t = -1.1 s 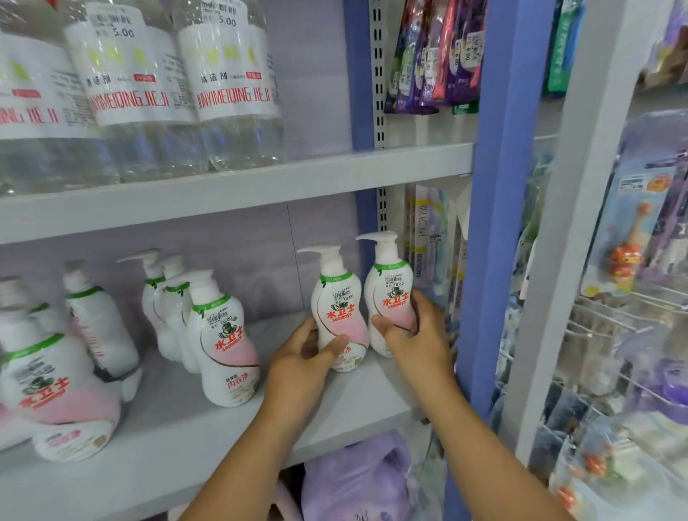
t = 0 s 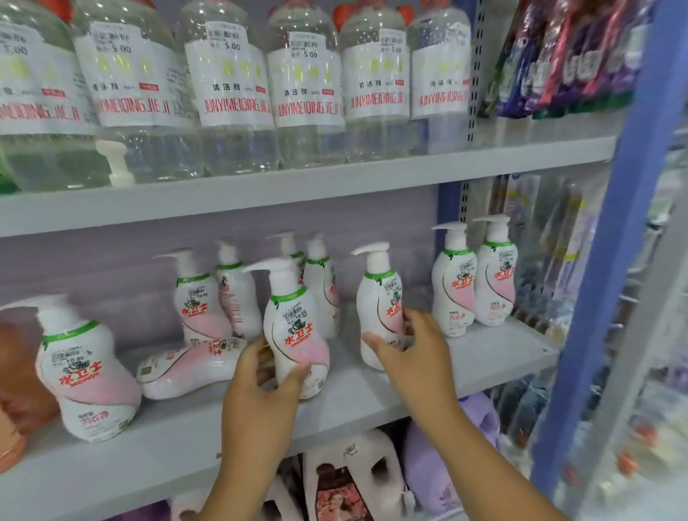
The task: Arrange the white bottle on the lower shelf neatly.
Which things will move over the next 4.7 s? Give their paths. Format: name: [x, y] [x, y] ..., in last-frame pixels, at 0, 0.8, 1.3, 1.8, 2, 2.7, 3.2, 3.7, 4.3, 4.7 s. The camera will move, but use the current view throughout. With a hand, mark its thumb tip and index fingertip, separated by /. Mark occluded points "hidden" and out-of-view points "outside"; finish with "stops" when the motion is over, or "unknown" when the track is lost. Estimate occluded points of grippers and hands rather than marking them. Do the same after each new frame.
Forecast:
white pump bottle: [296, 334] [466, 304] [472, 299] stops
white pump bottle: [382, 312] [512, 284] [514, 283] [517, 288] stops
white pump bottle: [291, 261] [291, 261] [291, 261] [291, 261] [291, 261] [295, 283] [383, 293] [391, 290] [399, 285] [392, 276]
white pump bottle: [321, 292] [321, 292] [321, 292] [321, 292] [321, 292] [346, 296] [429, 311] [427, 309] stops
left hand: [309, 363]/[288, 340] [471, 333]/[456, 306] [476, 331]/[463, 311] [418, 321]/[393, 303] [314, 316]/[284, 305] [307, 292]/[290, 287] [390, 306]/[379, 290] [387, 313]/[382, 294] [394, 316]/[393, 297] [368, 310]/[362, 289]
right hand: [367, 334]/[388, 311] [500, 307]/[526, 286] [506, 304]/[532, 283] [489, 359]/[519, 314] [375, 335]/[394, 297] [325, 322]/[350, 300] [401, 341]/[440, 304] [404, 345]/[449, 315] [401, 343]/[449, 316] [379, 343]/[410, 319]

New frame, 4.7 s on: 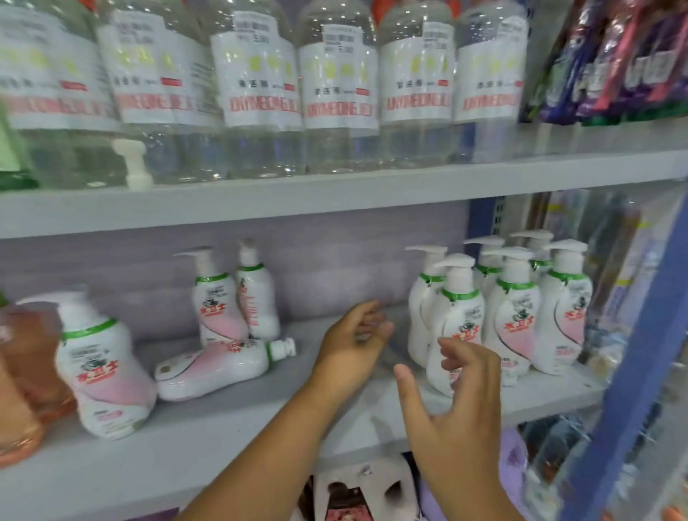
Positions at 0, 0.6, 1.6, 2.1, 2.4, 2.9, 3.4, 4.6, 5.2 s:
white pump bottle: [217, 367] [239, 374] [318, 337] [356, 324] [362, 315] [364, 313] [355, 303] stops
white pump bottle: [257, 295] [253, 294] [382, 345] [395, 336] [395, 337] [396, 331] [392, 336] stops
white pump bottle: [218, 304] [218, 304] [218, 304] [218, 304] [218, 304] [218, 304] [218, 304] [315, 356] [332, 349]
white pump bottle: [103, 373] [103, 373] [103, 373] [103, 373] [103, 373] [103, 373] [103, 373] [269, 339] [311, 322]
left hand: [390, 326]/[386, 303] [240, 381]/[226, 360] [319, 375]/[309, 345] [350, 361]/[351, 335] [362, 354]/[360, 328] [365, 352]/[362, 325] [211, 356]/[186, 341] [276, 369]/[250, 337] [307, 354]/[304, 329]
right hand: [404, 368]/[438, 343] [240, 322]/[248, 302] [359, 391]/[402, 344] [373, 372]/[422, 327] [367, 371]/[418, 342] [369, 364]/[418, 342] [250, 383]/[282, 341] [282, 380]/[323, 347] [305, 379]/[354, 353]

